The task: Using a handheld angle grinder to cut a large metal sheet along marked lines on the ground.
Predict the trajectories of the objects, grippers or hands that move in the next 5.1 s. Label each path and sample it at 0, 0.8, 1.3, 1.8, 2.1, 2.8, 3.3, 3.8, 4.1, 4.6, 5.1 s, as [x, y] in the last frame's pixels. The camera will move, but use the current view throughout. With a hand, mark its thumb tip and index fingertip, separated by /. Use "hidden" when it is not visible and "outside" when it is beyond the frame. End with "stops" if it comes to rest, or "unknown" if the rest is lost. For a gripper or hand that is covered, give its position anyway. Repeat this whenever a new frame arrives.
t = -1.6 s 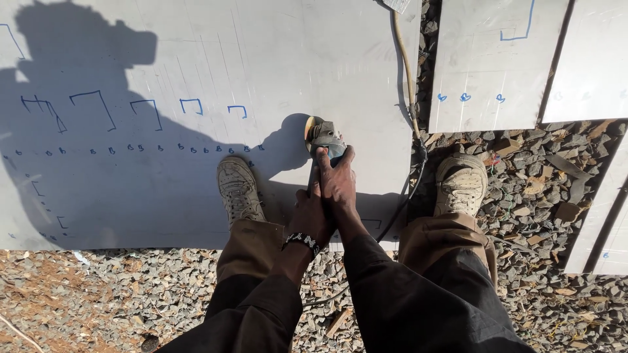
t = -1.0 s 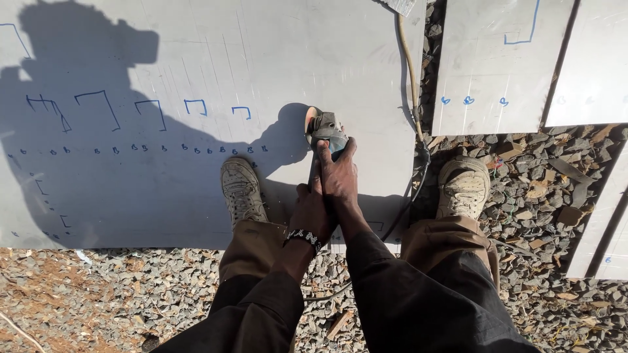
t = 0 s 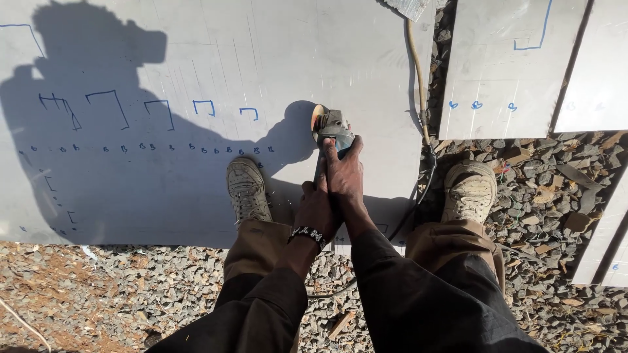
corded angle grinder: [335, 140] [335, 140] [333, 135] [336, 138] [334, 133] [334, 128] [334, 129] [335, 125] [334, 123] [332, 122] [331, 116]
left hand: [341, 204]/[320, 169] [346, 203]/[320, 169] [347, 200]/[320, 166] [347, 196]/[322, 171] [344, 196]/[320, 166] [345, 194]/[318, 161] [345, 191]/[321, 164] [343, 191]/[323, 161] [344, 192]/[323, 160] [342, 194]/[320, 157] [341, 192]/[317, 153]
right hand: [321, 142]/[347, 140] [323, 156]/[337, 140] [325, 152]/[343, 135] [324, 143]/[349, 135] [322, 137]/[347, 131] [323, 125]/[347, 125] [324, 126]/[347, 124] [324, 125]/[350, 123] [323, 125]/[350, 122] [322, 123]/[349, 120] [319, 115]/[346, 113]

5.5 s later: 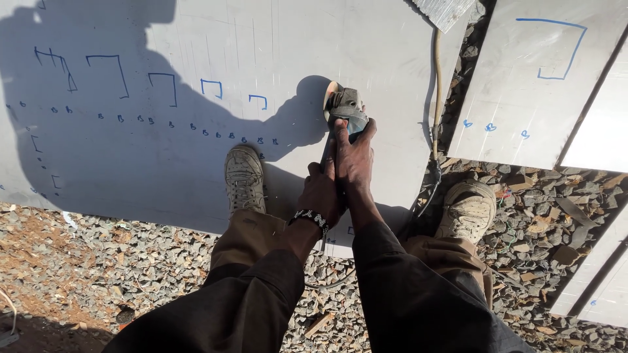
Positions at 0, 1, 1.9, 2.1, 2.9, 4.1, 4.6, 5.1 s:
corded angle grinder: [347, 120] [337, 129] [358, 124] [350, 120] [354, 88] [354, 85] [354, 93] [354, 81]
left hand: [349, 195]/[327, 152] [349, 204]/[324, 145] [373, 202]/[334, 144] [360, 192]/[332, 140] [362, 162]/[338, 118] [363, 163]/[339, 118] [364, 166]/[339, 122] [368, 160]/[338, 112]
right hand: [337, 118]/[363, 119] [329, 127]/[358, 133] [337, 133]/[365, 134] [340, 112]/[360, 135] [345, 80]/[364, 106] [344, 79]/[367, 101] [345, 86]/[366, 108] [345, 77]/[368, 98]

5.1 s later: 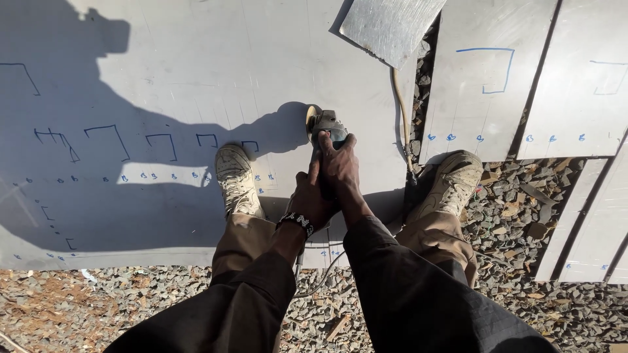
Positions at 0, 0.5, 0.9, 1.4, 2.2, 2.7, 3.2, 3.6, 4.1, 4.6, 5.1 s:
right hand: [320, 134]/[343, 140] [324, 138]/[345, 145] [320, 131]/[340, 139] [320, 128]/[341, 135] [320, 134]/[343, 139] [323, 129]/[344, 136] [324, 131]/[343, 136] [323, 134]/[345, 137] [321, 132]/[345, 132] [322, 137]/[346, 134] [324, 137]/[347, 125]

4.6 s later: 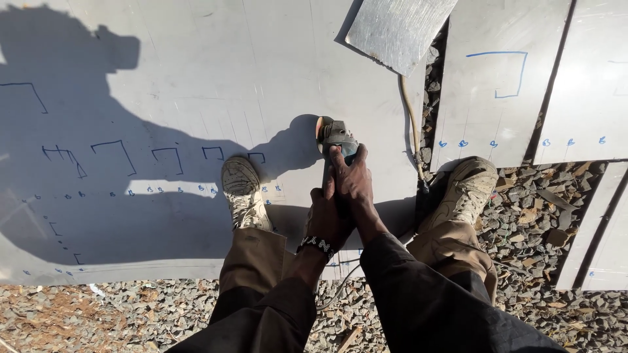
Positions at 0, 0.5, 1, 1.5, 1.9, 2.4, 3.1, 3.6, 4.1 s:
corded angle grinder: [339, 148] [339, 143] [339, 147] [335, 145] [335, 139] [334, 133] stops
left hand: [360, 209]/[332, 180] [357, 209]/[330, 174] [354, 215]/[343, 191] [361, 209]/[346, 189] [353, 209]/[335, 181] [347, 207]/[337, 184] [349, 207]/[338, 183] [348, 206]/[340, 183] [354, 201]/[334, 166]
right hand: [330, 150]/[354, 146] [331, 150]/[354, 137] [330, 146]/[354, 140] [326, 143]/[350, 137] [324, 138]/[349, 129] [323, 136]/[348, 127] [326, 137]/[351, 127] [326, 133]/[352, 124] [324, 130]/[352, 120]

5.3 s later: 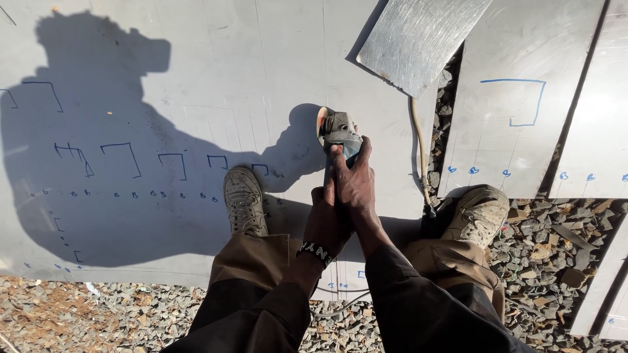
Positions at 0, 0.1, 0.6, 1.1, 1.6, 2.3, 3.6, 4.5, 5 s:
corded angle grinder: [341, 145] [340, 145] [341, 144] [340, 143] [340, 139] [341, 135] [343, 128] [394, 181] outside
left hand: [355, 220]/[330, 176] [354, 219]/[329, 176] [355, 217]/[329, 172] [356, 215]/[329, 168] [353, 215]/[328, 167] [354, 213]/[328, 165] [355, 207]/[332, 159] outside/[394, 332] outside/[589, 350]
right hand: [329, 145]/[358, 137] [329, 144]/[358, 136] [329, 144]/[358, 137] [330, 143]/[359, 135] [330, 138]/[358, 131] [330, 133]/[359, 126] [332, 127]/[360, 122] [419, 146]/[395, 154] unknown

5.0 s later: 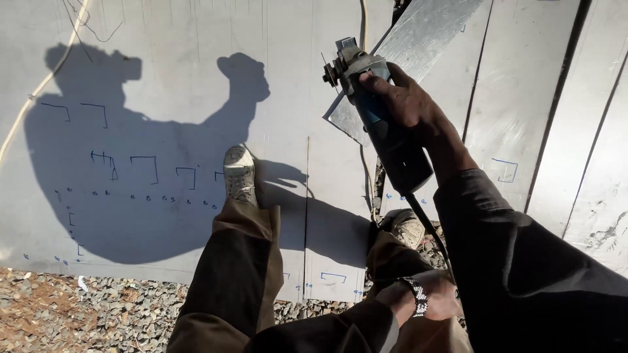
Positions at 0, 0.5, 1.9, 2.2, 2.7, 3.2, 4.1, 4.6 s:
corded angle grinder: [381, 110] [318, 164] [315, 137] [316, 138] [317, 134] [316, 137] [316, 133] [316, 128]
left hand: [439, 295]/[445, 290] [321, 202]/[302, 188] [308, 185]/[301, 157] [308, 182]/[301, 157] [305, 184]/[301, 154] [304, 186]/[302, 155] [306, 182]/[301, 153] [308, 180]/[302, 151]
right hand: [366, 76]/[363, 77] [318, 160]/[326, 156] [312, 130]/[326, 143] [315, 132]/[323, 147] [313, 132]/[322, 142] [315, 130]/[326, 144] [315, 126]/[325, 142] [311, 120]/[329, 131]

